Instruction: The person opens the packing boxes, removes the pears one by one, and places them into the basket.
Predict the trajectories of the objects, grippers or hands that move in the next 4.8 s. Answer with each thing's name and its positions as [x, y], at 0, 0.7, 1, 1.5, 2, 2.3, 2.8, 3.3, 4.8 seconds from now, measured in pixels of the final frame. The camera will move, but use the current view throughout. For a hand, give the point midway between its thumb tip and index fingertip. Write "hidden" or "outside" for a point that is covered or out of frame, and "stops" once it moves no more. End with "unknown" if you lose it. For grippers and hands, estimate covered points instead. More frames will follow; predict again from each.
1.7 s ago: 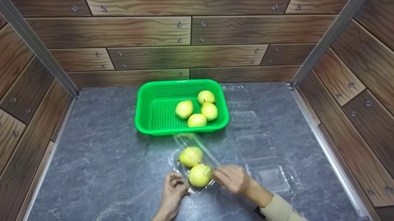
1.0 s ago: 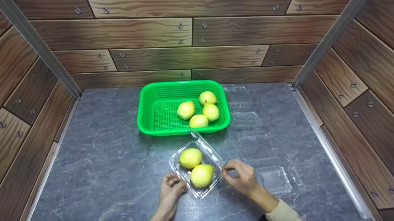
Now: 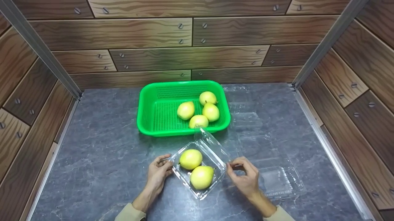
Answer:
clear plastic clamshell box: [199, 165] [199, 166] [199, 166] [199, 166] [199, 166] [199, 166] [199, 167] [199, 172] [198, 177]
yellow-green pear: [191, 159] [189, 164] [188, 164] [188, 164] [188, 164] [188, 166] [187, 172] [188, 179] [187, 189]
yellow-green pear: [202, 177] [204, 178] [204, 178] [204, 178] [204, 178] [206, 177] [207, 178] [209, 181] [209, 190]
left hand: [179, 161] [180, 172] [179, 170] [180, 160] [183, 156] [184, 160] [184, 168] [183, 179] [182, 189]
right hand: [234, 166] [233, 158] [233, 156] [234, 153] [233, 151] [233, 148] [230, 146] [226, 145] [221, 146]

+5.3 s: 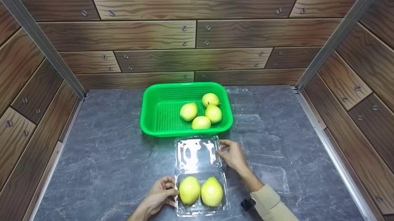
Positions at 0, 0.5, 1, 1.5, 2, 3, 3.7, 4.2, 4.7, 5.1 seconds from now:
yellow-green pear: [190, 190] [190, 185] [190, 183] [190, 183] [190, 183] [190, 183] [192, 182] [193, 183] [193, 183] [191, 173]
left hand: [185, 190] [185, 185] [185, 183] [185, 182] [182, 171] [199, 181] [202, 186] [203, 187] [202, 187] [201, 178]
right hand: [223, 149] [224, 153] [226, 162] [226, 168] stops

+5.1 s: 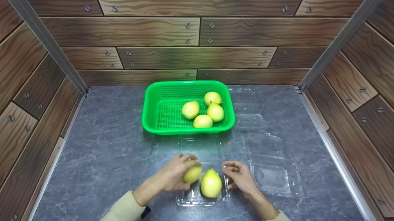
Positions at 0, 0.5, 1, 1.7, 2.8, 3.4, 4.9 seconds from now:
yellow-green pear: [191, 172] [193, 148] [193, 126] [190, 115] [186, 120] stops
left hand: [201, 177] [203, 152] [203, 131] [200, 120] [202, 119] [222, 142] [222, 190]

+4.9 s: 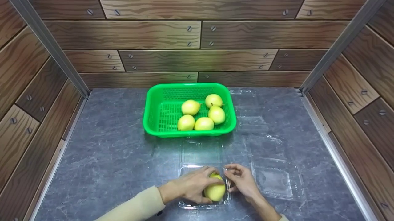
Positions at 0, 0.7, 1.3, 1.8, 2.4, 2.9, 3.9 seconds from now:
yellow-green pear: [214, 187] [214, 188] [211, 179] [198, 155] [183, 130] [174, 120] [169, 121]
left hand: [223, 193] [222, 194] [218, 184] [207, 161] [192, 135] [185, 123] [180, 123]

